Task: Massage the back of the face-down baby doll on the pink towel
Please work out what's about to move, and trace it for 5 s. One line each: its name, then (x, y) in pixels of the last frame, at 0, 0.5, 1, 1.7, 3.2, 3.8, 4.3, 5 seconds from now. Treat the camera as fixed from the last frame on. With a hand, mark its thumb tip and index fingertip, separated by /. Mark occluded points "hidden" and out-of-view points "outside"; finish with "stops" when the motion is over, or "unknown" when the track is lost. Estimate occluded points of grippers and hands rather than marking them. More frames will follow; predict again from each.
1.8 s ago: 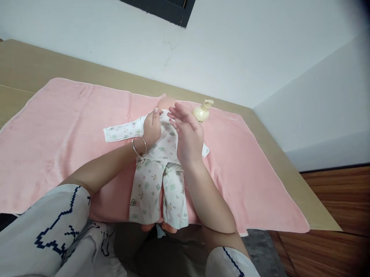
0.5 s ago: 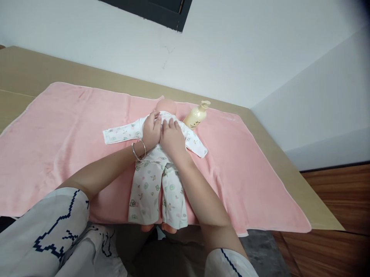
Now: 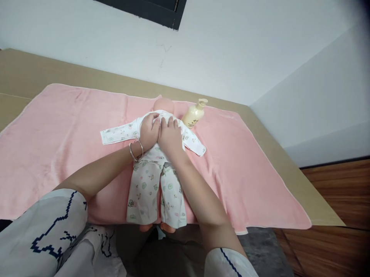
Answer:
left hand: (157, 119)/(160, 117) (158, 123)/(161, 118) (160, 126)/(160, 120) stops
right hand: (160, 127)/(161, 117) (164, 122)/(166, 117) (164, 123)/(166, 117) (164, 123)/(166, 115) (166, 126)/(164, 130) (168, 124)/(168, 127) (167, 123)/(168, 120) (167, 124)/(165, 115)

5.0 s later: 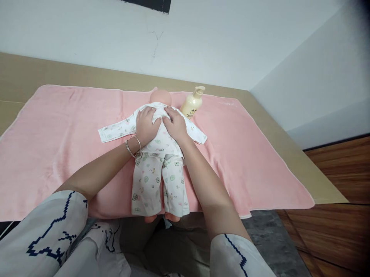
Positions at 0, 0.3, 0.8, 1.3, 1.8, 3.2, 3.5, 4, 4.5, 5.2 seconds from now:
left hand: (158, 118)/(159, 110) (158, 118)/(159, 110) (158, 118)/(158, 110) (158, 118)/(158, 111) (158, 119)/(158, 111) (159, 119)/(158, 114) (160, 119)/(160, 121) (158, 118)/(159, 112) (154, 114)/(152, 108) (155, 113)/(155, 109)
right hand: (164, 116)/(162, 108) (164, 117)/(162, 108) (164, 117)/(162, 109) (163, 117)/(161, 108) (164, 117)/(162, 108) (164, 120)/(161, 117) (164, 118)/(161, 111) (164, 119)/(158, 116) (159, 116)/(156, 108) (161, 117)/(159, 107)

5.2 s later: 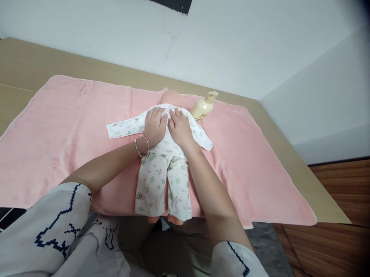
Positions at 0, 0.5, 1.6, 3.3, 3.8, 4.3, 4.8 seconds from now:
left hand: (166, 113)/(166, 109) (175, 103)/(176, 102) (180, 89)/(192, 95) unknown
right hand: (171, 118)/(170, 107) (178, 111)/(179, 93) (203, 109)/(204, 91) unknown

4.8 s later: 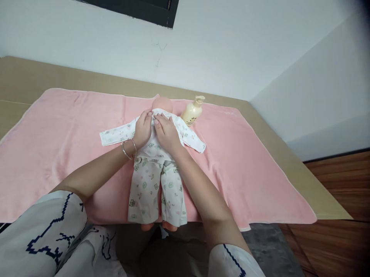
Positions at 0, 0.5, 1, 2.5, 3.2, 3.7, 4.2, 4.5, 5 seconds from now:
left hand: (151, 111)/(154, 110) (153, 118)/(157, 117) (154, 119)/(159, 120) (158, 123)/(158, 119) (159, 126)/(157, 116) (159, 125)/(159, 120) (162, 127)/(161, 127) (160, 126)/(159, 117) (158, 124)/(160, 117)
right hand: (155, 120)/(151, 116) (163, 124)/(163, 115) (162, 123)/(162, 116) (164, 122)/(166, 121) (166, 125)/(164, 123) (165, 124)/(165, 120) unknown

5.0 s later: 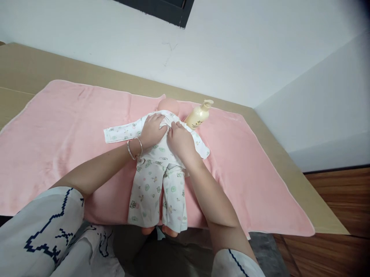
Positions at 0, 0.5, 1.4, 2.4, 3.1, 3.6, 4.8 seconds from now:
baby doll in white patterned pajamas: (161, 158) (160, 158) (164, 158) (165, 159) (162, 158) (159, 158) (150, 154)

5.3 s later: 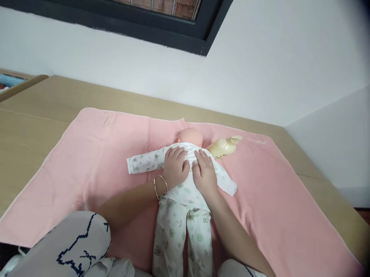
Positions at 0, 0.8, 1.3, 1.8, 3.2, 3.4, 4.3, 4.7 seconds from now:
baby doll in white patterned pajamas: (185, 196) (194, 209) (220, 223) stops
left hand: (187, 161)/(190, 153) (186, 158)/(188, 150) (218, 122)/(222, 123) (218, 138)/(218, 139) (210, 209)/(233, 193) (207, 191)/(222, 180) (204, 226)/(214, 191) (185, 157)/(187, 145)
right hand: (195, 162)/(193, 151) (198, 161)/(197, 148) (246, 143)/(248, 125) (237, 137)/(230, 129) outside/(260, 254) outside outside outside/(192, 248)

